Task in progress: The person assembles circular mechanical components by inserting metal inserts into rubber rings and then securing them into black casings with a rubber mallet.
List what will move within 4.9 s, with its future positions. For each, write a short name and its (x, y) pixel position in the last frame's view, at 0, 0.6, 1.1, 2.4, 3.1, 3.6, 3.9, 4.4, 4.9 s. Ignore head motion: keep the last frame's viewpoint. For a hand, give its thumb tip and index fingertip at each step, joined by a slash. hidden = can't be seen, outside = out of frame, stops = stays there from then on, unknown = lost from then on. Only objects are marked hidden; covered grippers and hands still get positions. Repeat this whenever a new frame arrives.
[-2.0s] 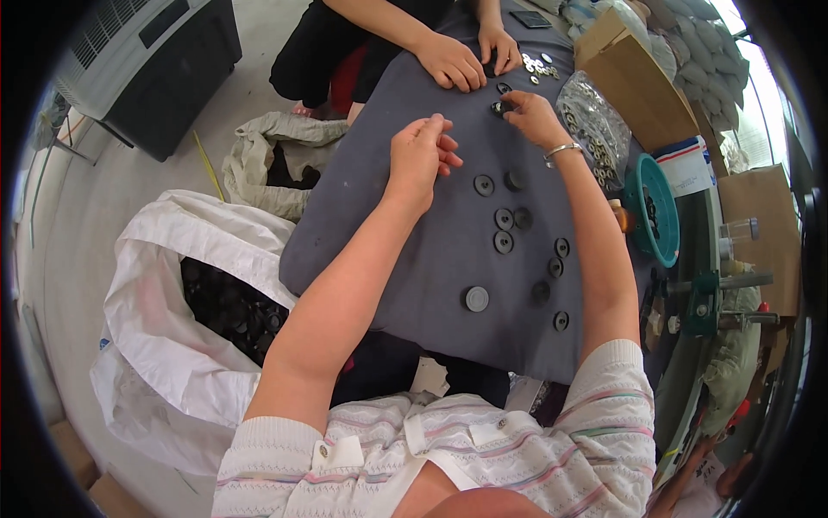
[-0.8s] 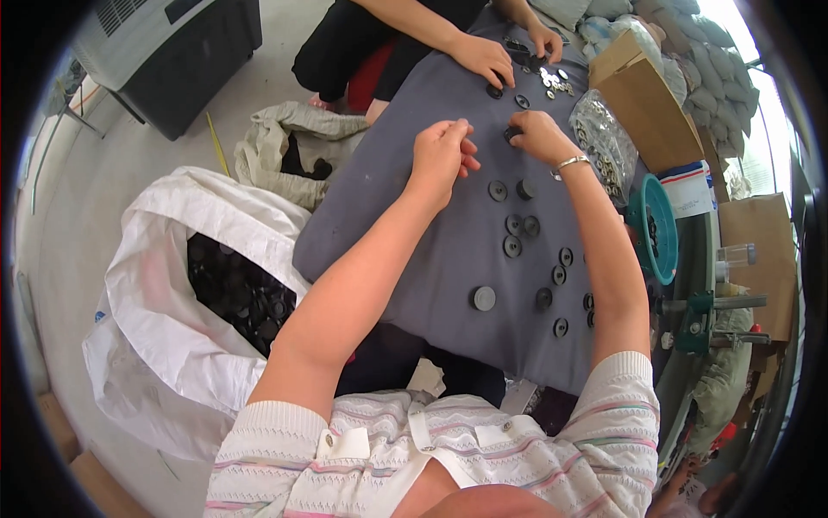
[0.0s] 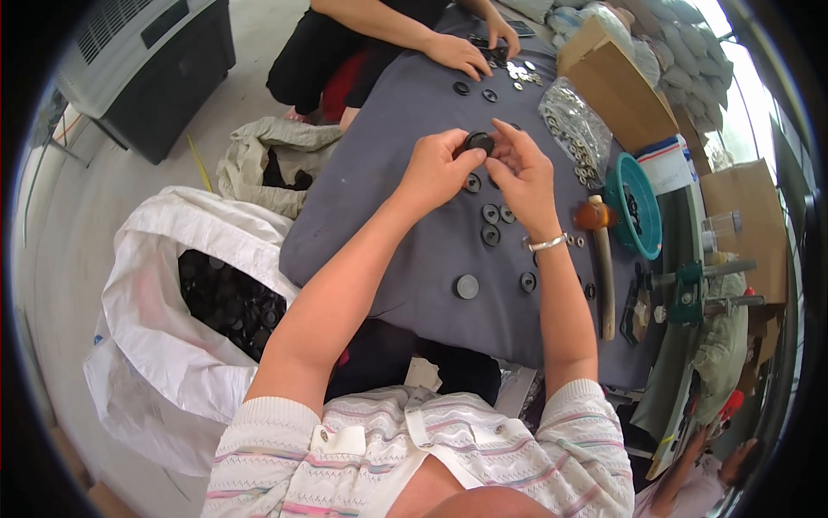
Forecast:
black round wheel assembly: (479, 142) (520, 232) (519, 277) (511, 212) hidden hidden hidden hidden hidden
black round wheel assembly: (500, 177) (500, 177) (500, 177) (500, 177) (500, 177) (500, 177) (501, 176) (514, 201) (522, 227)
left hand: (481, 154)/(477, 158) (509, 243)/(505, 227) (508, 291)/(492, 273) (505, 217)/(505, 211) (452, 147)/(460, 159) (439, 134)/(450, 146) (447, 137)/(456, 149) (494, 215)/(504, 187) (500, 248)/(503, 223)
right hand: (487, 161)/(487, 128) (522, 241)/(524, 219) (517, 285)/(520, 261) (509, 224)/(517, 211) (378, 72)/(380, 68) (517, 160)/(518, 157) (497, 175)/(501, 169) (503, 209)/(506, 187) (513, 238)/(517, 214)

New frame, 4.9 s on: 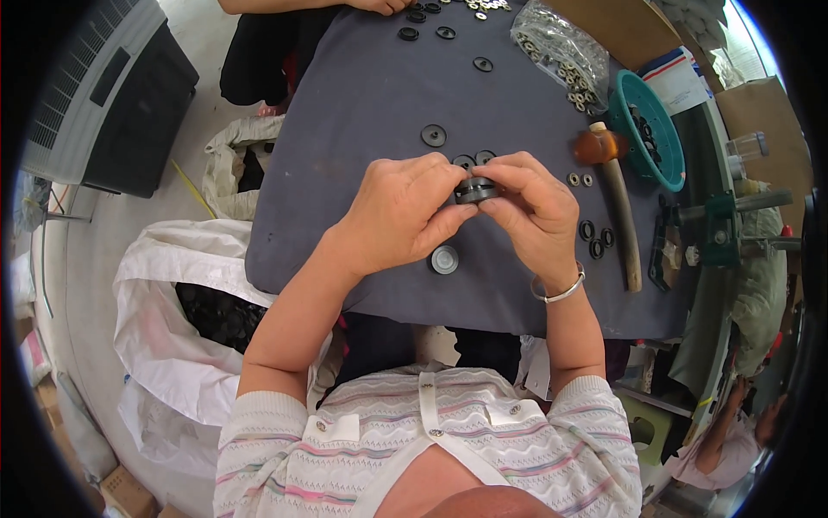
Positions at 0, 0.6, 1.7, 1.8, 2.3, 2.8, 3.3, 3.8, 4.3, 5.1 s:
black round wheel assembly: (475, 190) (475, 246) (457, 180) (462, 183) hidden hidden hidden hidden hidden hidden
left hand: (468, 214)/(464, 183) (471, 262)/(447, 245) (462, 192)/(459, 175) (468, 185)/(463, 175) (412, 110)/(422, 123) (383, 95)/(397, 96) (400, 114)/(407, 111) (392, 102)/(399, 99) (390, 107)/(397, 100) (397, 112)/(401, 107)
right hand: (481, 200)/(478, 169) (477, 260)/(474, 225) (472, 186)/(496, 124) (477, 184)/(497, 126) (271, 66)/(277, 48) (573, 145)/(567, 131) (488, 198)/(474, 188) (553, 196)/(548, 183) (563, 254)/(563, 240) (617, 221)/(628, 222)

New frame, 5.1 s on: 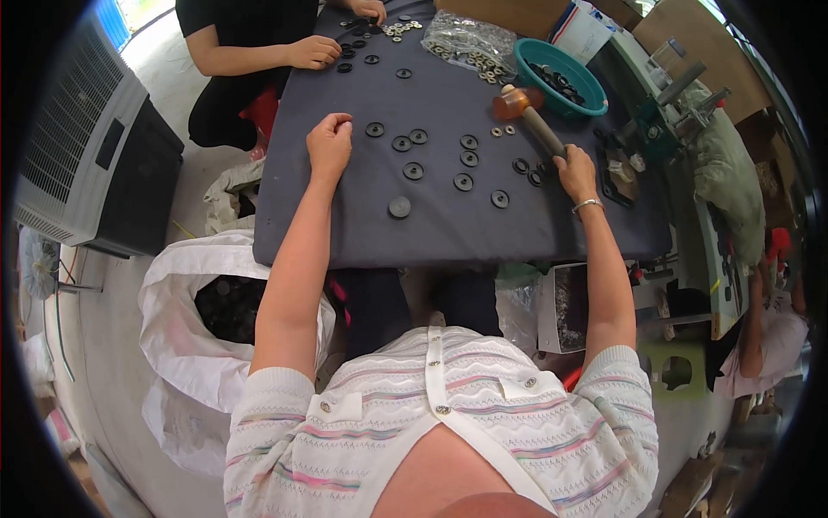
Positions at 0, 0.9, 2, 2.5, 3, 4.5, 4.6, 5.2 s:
orange rubber mallet with wooden handle: (540, 128) (581, 159) stops
small round metal insert: (497, 132) (497, 131) (470, 139) stops
small round metal insert: (510, 129) hidden hidden hidden (510, 127) (429, 123) stops
right hand: (557, 158)/(568, 156) (501, 136)/(501, 128) (478, 143)/(473, 134) (476, 143)/(474, 135) (513, 129)/(510, 117) (465, 96)/(469, 92) (476, 86)/(480, 81) (490, 92)/(492, 85)

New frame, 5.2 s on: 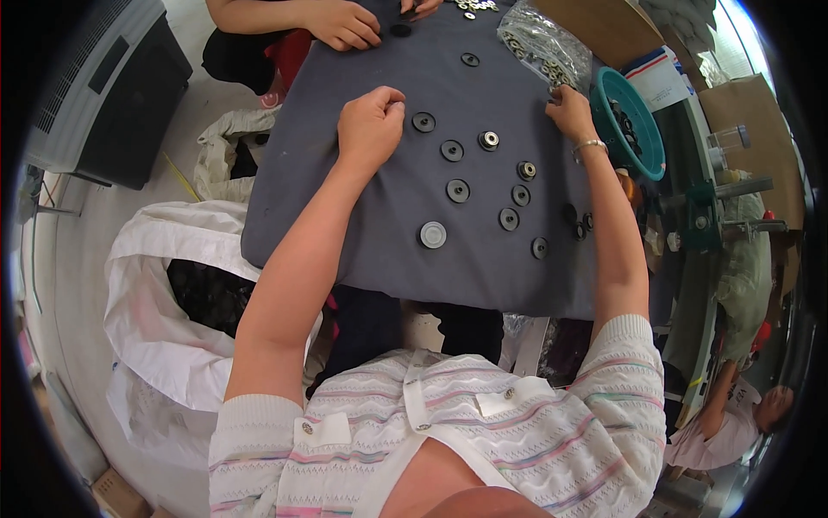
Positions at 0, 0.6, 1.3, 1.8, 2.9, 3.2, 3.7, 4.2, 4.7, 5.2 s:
small round metal insert: (555, 93) (453, 147) stops
right hand: (552, 110)/(556, 103) (461, 153)/(454, 138) (551, 97)/(550, 92) (564, 115)/(562, 115) (438, 119)/(437, 118) (490, 80)/(489, 73) (552, 94)/(547, 92) (490, 60)/(487, 52) (479, 59)/(472, 50) (473, 59)/(472, 55)

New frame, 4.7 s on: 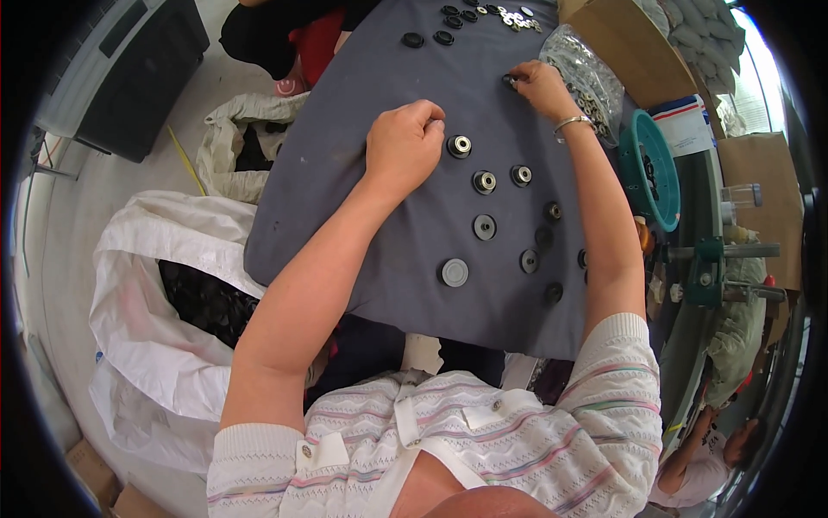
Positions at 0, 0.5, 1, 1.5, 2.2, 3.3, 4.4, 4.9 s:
dark gray round wheel assembly: (453, 272) (453, 272) (453, 272) (453, 272) (453, 272) (453, 272) (508, 219) (509, 196)
black round casing: (510, 80) (512, 78) (506, 112) stops
small round metal insert: (512, 80) (514, 75) (508, 110) stops
small round metal insert: hidden hidden hidden (589, 130) (545, 176) (487, 218) stops
left hand: (436, 121)/(438, 115) (436, 123)/(438, 117) (434, 114)/(435, 109) (428, 121)/(428, 116) (437, 116)/(440, 112) (438, 114)/(440, 106) (491, 176)/(507, 164) (492, 205)/(498, 184)
right hand: (518, 82)/(511, 72) (511, 82)/(511, 76) (553, 150)/(555, 132) (589, 139)/(591, 130) (550, 181)/(548, 165) (487, 229)/(489, 211) (525, 224)/(504, 199) (508, 206)/(513, 181)

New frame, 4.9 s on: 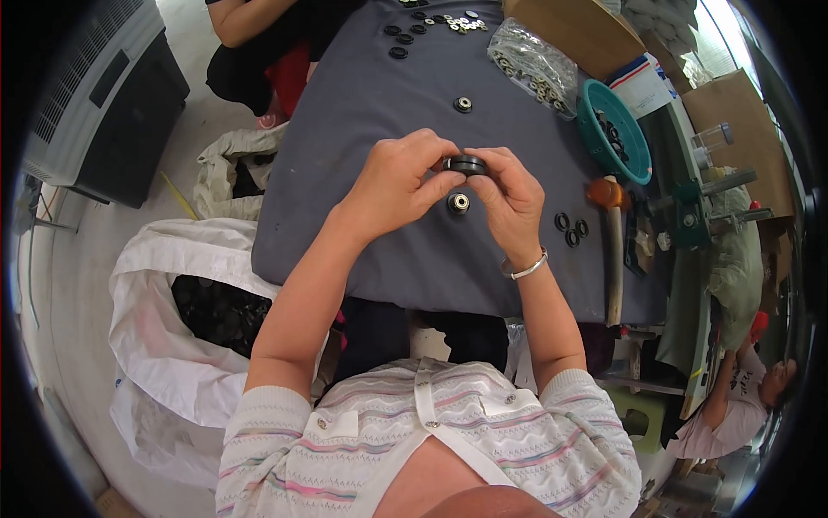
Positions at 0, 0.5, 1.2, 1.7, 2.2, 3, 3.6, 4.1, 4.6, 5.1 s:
dark gray round wheel assembly: (466, 164) (474, 196) (460, 155) (341, 129) hidden hidden hidden hidden hidden hidden
small round metal insert: hidden hidden hidden hidden hidden (540, 93) (523, 205) (519, 204) (506, 197) (507, 203)
left hand: (455, 177)/(456, 158) (469, 216)/(448, 204) (395, 102)/(411, 126) (409, 117)/(398, 110) (409, 125)/(404, 132) (405, 118)/(397, 130) (406, 116)/(400, 125) (407, 117)/(400, 126) stops
right hand: (469, 175)/(468, 153) (477, 206)/(469, 185) (485, 152)/(438, 135) (351, 110)/(331, 108) (395, 150)/(386, 141) (538, 102)/(537, 99) (526, 210)/(524, 197) (519, 209)/(519, 197) (512, 195)/(514, 188) (557, 100)/(556, 100)

